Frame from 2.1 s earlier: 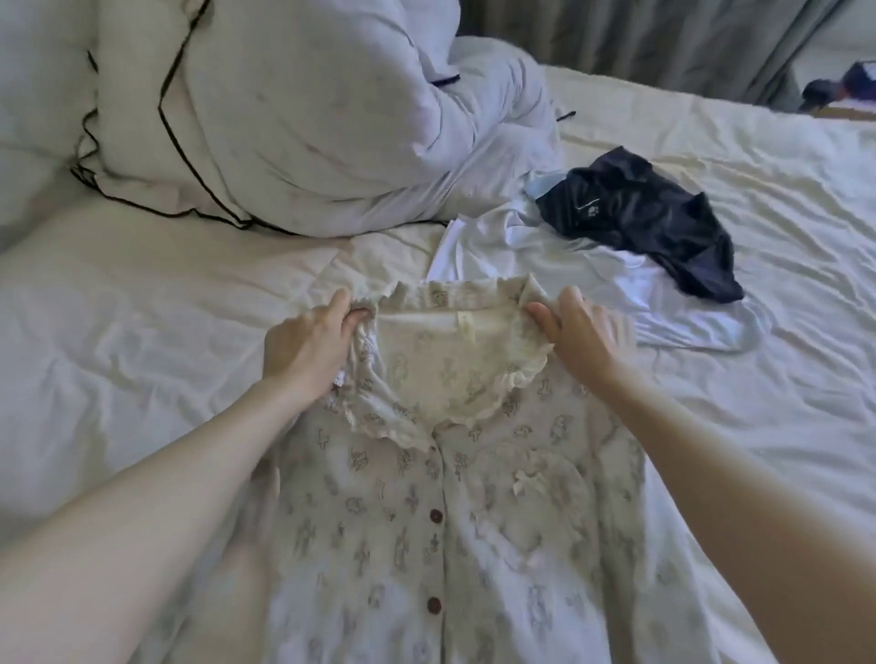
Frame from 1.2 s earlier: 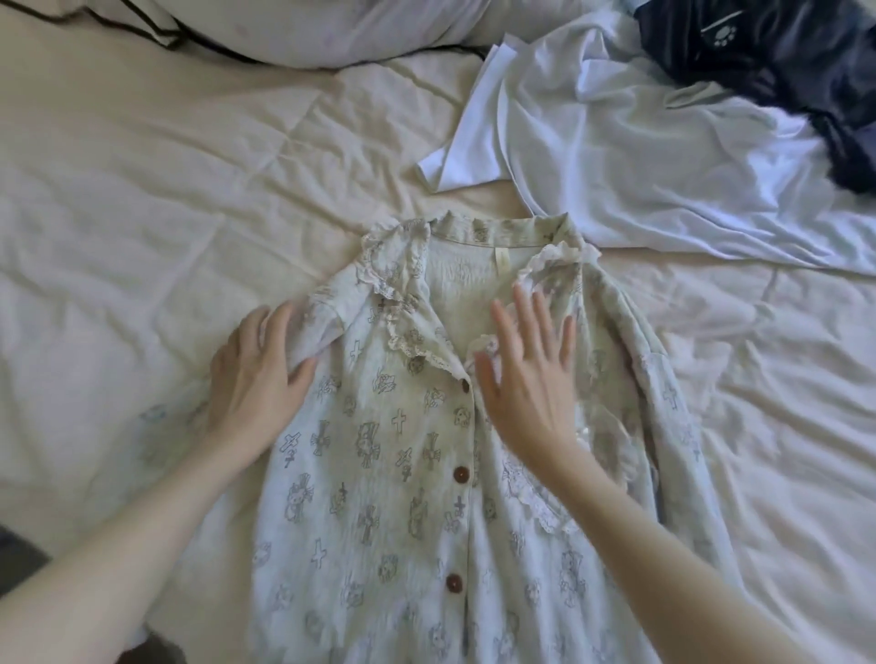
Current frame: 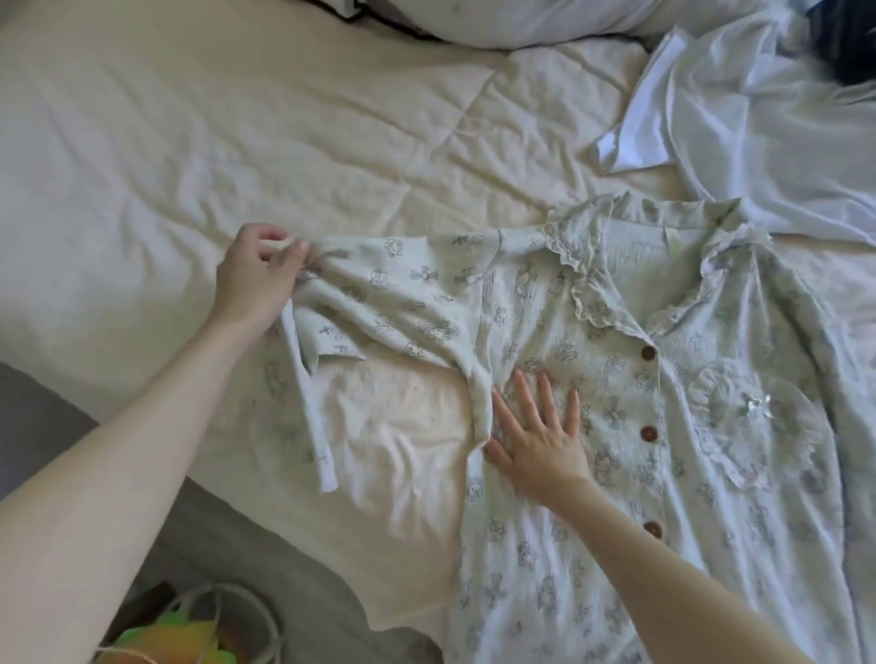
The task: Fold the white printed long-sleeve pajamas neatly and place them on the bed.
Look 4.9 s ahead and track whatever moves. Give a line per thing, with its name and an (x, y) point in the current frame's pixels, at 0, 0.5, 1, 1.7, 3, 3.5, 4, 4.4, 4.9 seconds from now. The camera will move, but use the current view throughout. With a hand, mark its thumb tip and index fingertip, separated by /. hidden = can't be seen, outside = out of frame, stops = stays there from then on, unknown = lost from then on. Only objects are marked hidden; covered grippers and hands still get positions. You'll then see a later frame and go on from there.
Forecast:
white printed long-sleeve pajama top: (643, 445) (642, 446) (671, 457) (670, 462) (671, 476) (676, 480) (632, 456) (629, 445) (638, 451)
left hand: (301, 237)/(282, 233) (218, 347)/(233, 359) (447, 341)/(446, 360) (658, 519)/(659, 469) (643, 556)/(665, 495) (510, 500)/(504, 467) (472, 386)/(466, 384) (453, 385)/(449, 392) (496, 565)/(487, 562)
right hand: (484, 434)/(497, 382) (486, 432)/(498, 378) (559, 413)/(534, 409) (694, 461)/(692, 466) (791, 546)/(794, 550) (775, 451)/(793, 436) (509, 237)/(540, 264) (509, 225)/(500, 236) (598, 531)/(593, 487)

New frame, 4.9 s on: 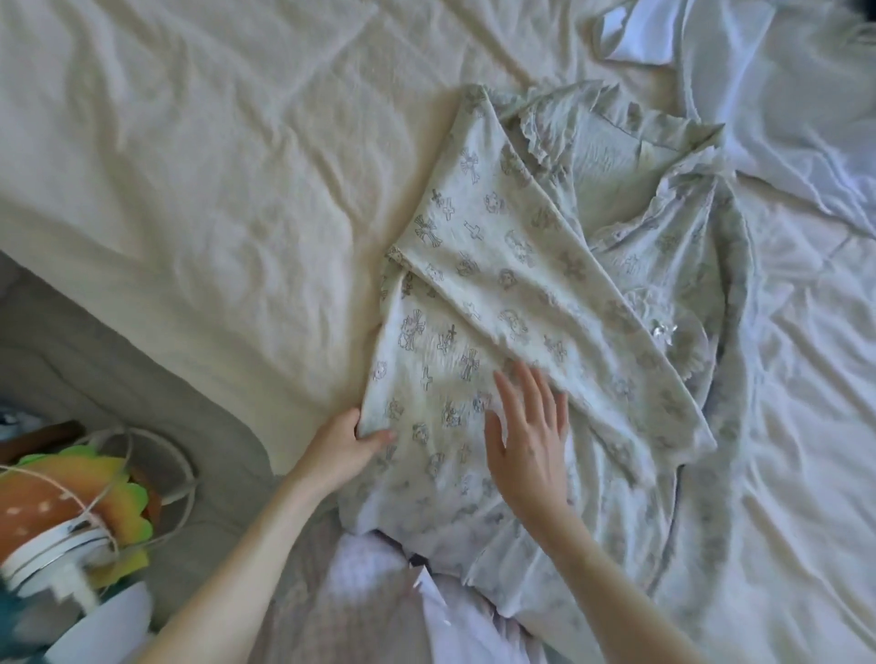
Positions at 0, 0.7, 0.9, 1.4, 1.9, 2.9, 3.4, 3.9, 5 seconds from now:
white printed long-sleeve pajama top: (547, 349) (562, 375) (563, 378) (631, 417) (618, 413) (608, 376) (622, 369) (611, 373) (596, 377)
left hand: (396, 429)/(389, 427) (381, 498)/(377, 448) (509, 506)/(527, 455) (731, 518)/(696, 490) (598, 452)/(584, 423) (733, 264)/(730, 269) (735, 297)/(706, 296) (697, 304)/(679, 293) (566, 358)/(549, 359)
right hand: (494, 412)/(500, 375) (608, 545)/(613, 513) (710, 527)/(736, 513) (779, 552)/(762, 550) (719, 461)/(683, 456) (744, 372)/(729, 367) (733, 377)/(733, 372) (713, 410)/(714, 408) (626, 425)/(612, 421)

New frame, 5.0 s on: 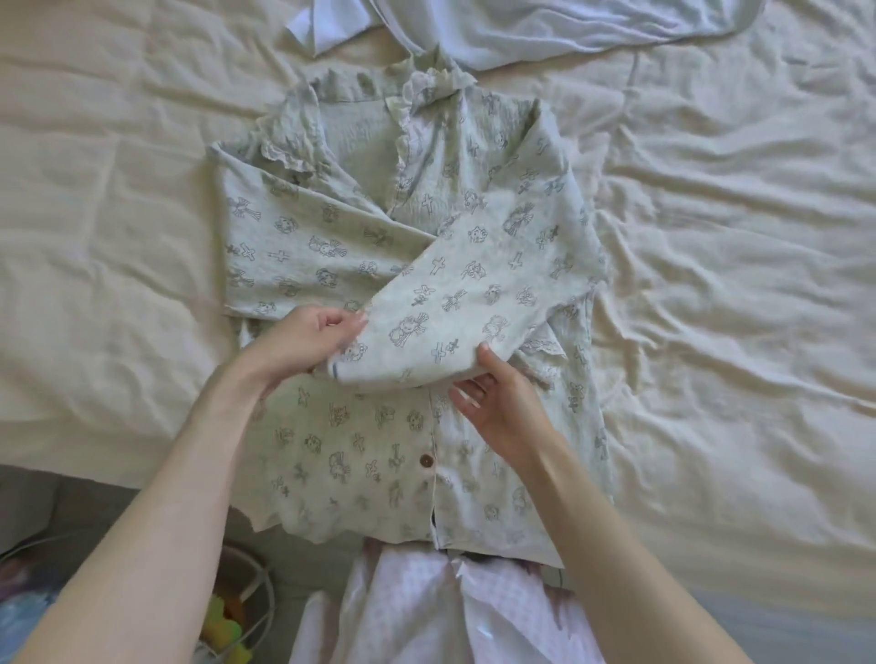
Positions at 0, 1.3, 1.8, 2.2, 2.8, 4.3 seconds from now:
white printed long-sleeve pajama top: (418, 322) (410, 313) (413, 324) (414, 330) (419, 334) (425, 547)
left hand: (371, 321)/(375, 327) (257, 418)/(237, 395) (281, 445)/(248, 431) (285, 465)/(281, 468) (320, 568)/(316, 562) (157, 626)/(153, 641)
right hand: (472, 347)/(453, 351) (475, 423)/(473, 417) (503, 351)/(504, 322) (537, 347)/(544, 309) (576, 499)/(587, 504) (765, 556)/(749, 575)

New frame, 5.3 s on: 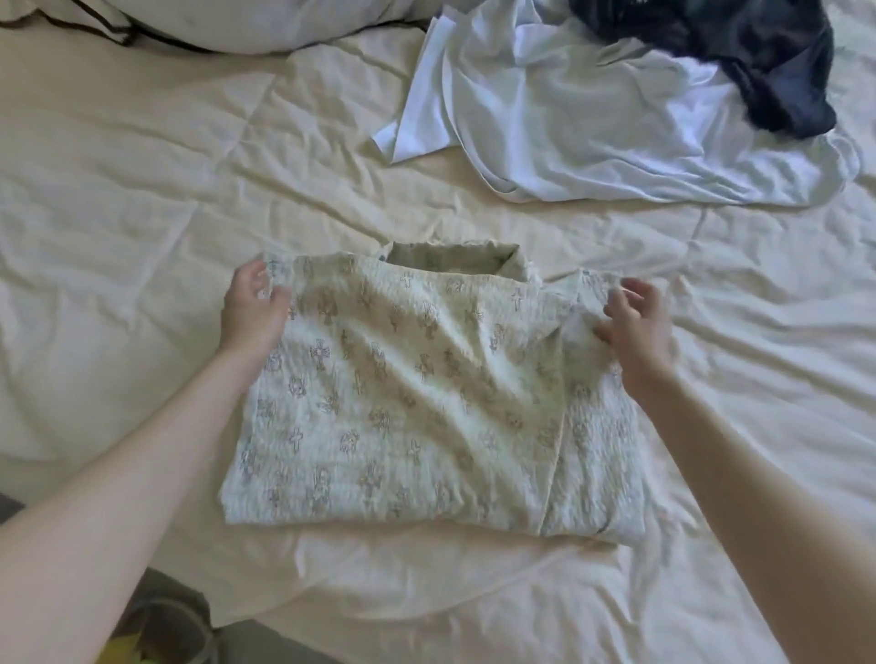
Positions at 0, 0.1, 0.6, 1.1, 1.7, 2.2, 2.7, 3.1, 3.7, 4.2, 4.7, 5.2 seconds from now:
white printed long-sleeve pajama top: (438, 397) (440, 394) (440, 386) (438, 392) (442, 390) (431, 388) (436, 387) (440, 387) (435, 407) (454, 430) (561, 414) (563, 400)
left hand: (278, 284)/(263, 259) (301, 277)/(309, 240) (344, 235)/(339, 230) (309, 443)/(299, 398) (258, 493)/(257, 502) (236, 361)/(226, 352) (226, 288)/(219, 289) (254, 478)/(233, 476) (242, 511)/(240, 509) (261, 488)/(263, 498) (652, 505)/(655, 473) (471, 519)/(541, 468)
right hand: (616, 291)/(621, 280) (597, 303)/(587, 264) (576, 242)/(582, 253) (535, 449)/(548, 404) (401, 538)/(403, 484) (495, 315)/(513, 273) (481, 316)/(498, 275) (402, 531)/(407, 485) (409, 526)/(418, 473) (442, 530)/(436, 497) (672, 475)/(636, 488) (644, 504)/(650, 514)

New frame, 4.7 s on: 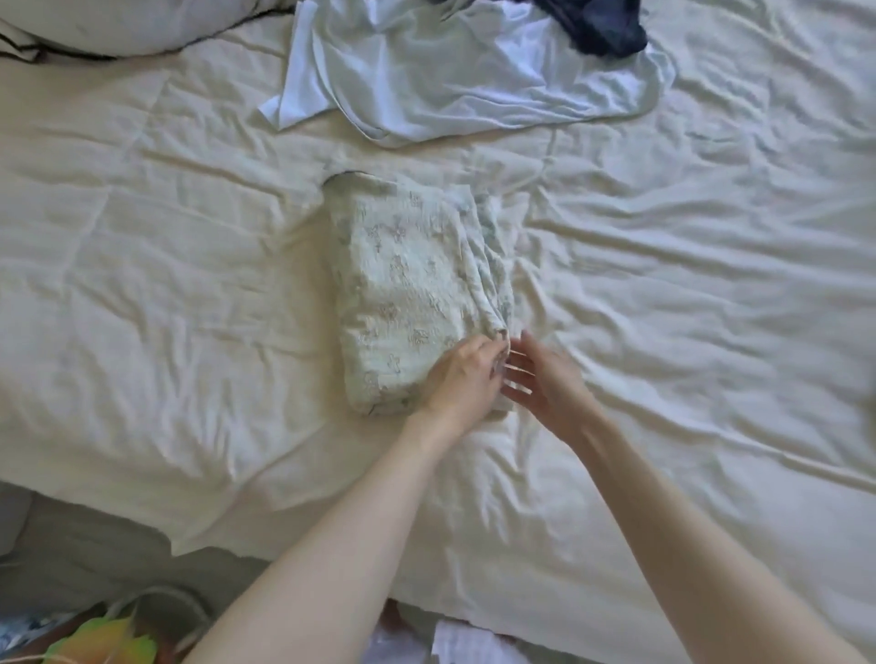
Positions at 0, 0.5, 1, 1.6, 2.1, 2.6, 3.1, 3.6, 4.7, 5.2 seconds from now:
white printed long-sleeve pajama top: (418, 294) (427, 288) (428, 293) (444, 373) (444, 392) (440, 348) (442, 330) (439, 343) (438, 341) (451, 389)
left hand: (498, 355)/(505, 333) (366, 403)/(419, 351) (355, 412)/(414, 348) (370, 482)/(427, 433) (369, 437)/(403, 405) (368, 338)/(375, 338) (366, 291)/(345, 293) (430, 329)/(411, 285) (374, 315)/(366, 304) (365, 364)/(364, 348)
right hand: (517, 331)/(489, 347) (505, 365)/(508, 370) (495, 378)/(504, 382) (539, 455)/(555, 449) (554, 423)/(564, 411) (502, 317)/(501, 327) (511, 293)/(526, 295) (467, 337)/(472, 302) (507, 324)/(508, 343) (532, 353)/(516, 362)

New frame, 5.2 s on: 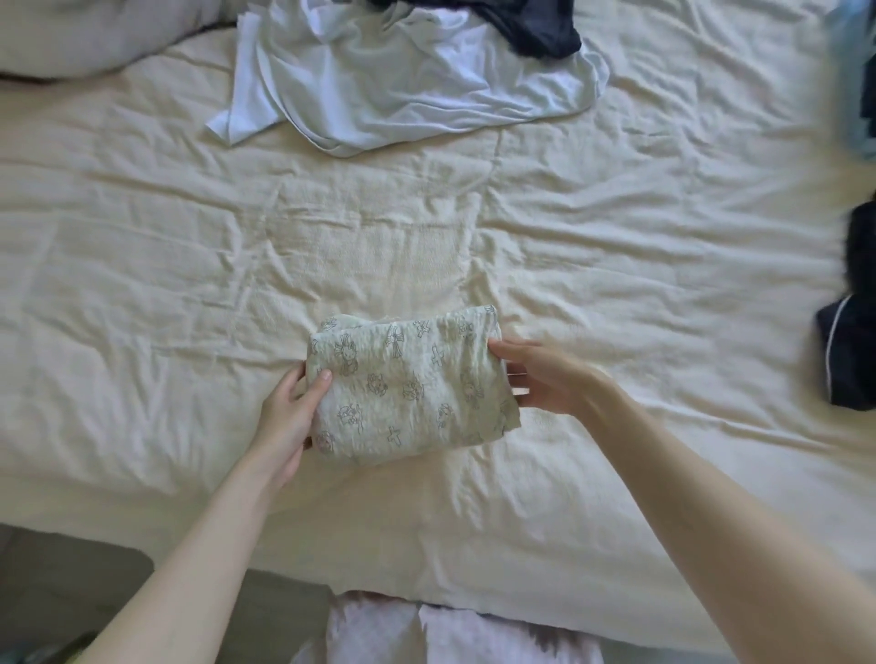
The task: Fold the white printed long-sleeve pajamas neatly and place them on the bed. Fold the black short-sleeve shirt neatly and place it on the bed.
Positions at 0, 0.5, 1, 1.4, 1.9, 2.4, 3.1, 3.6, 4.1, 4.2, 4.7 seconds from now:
white printed long-sleeve pajama top: (411, 386) (506, 575) outside outside outside outside outside hidden hidden hidden hidden
black short-sleeve shirt with paw print: (527, 21) (527, 21) (527, 21) (527, 21) (527, 21) (527, 21) (527, 21) (527, 21) (527, 21) outside outside
left hand: (329, 369)/(328, 354) (388, 498)/(392, 470) outside outside outside outside (718, 276)/(720, 224) (468, 283)/(440, 213) (466, 292)/(431, 216) (466, 293)/(431, 215) (460, 283)/(435, 221)
right hand: (485, 347)/(473, 356) (627, 527)/(600, 527) outside outside outside outside (861, 271)/(875, 217) (545, 230)/(542, 192) (498, 34)/outside (507, 34)/(520, 15) (543, 113)/(553, 126)

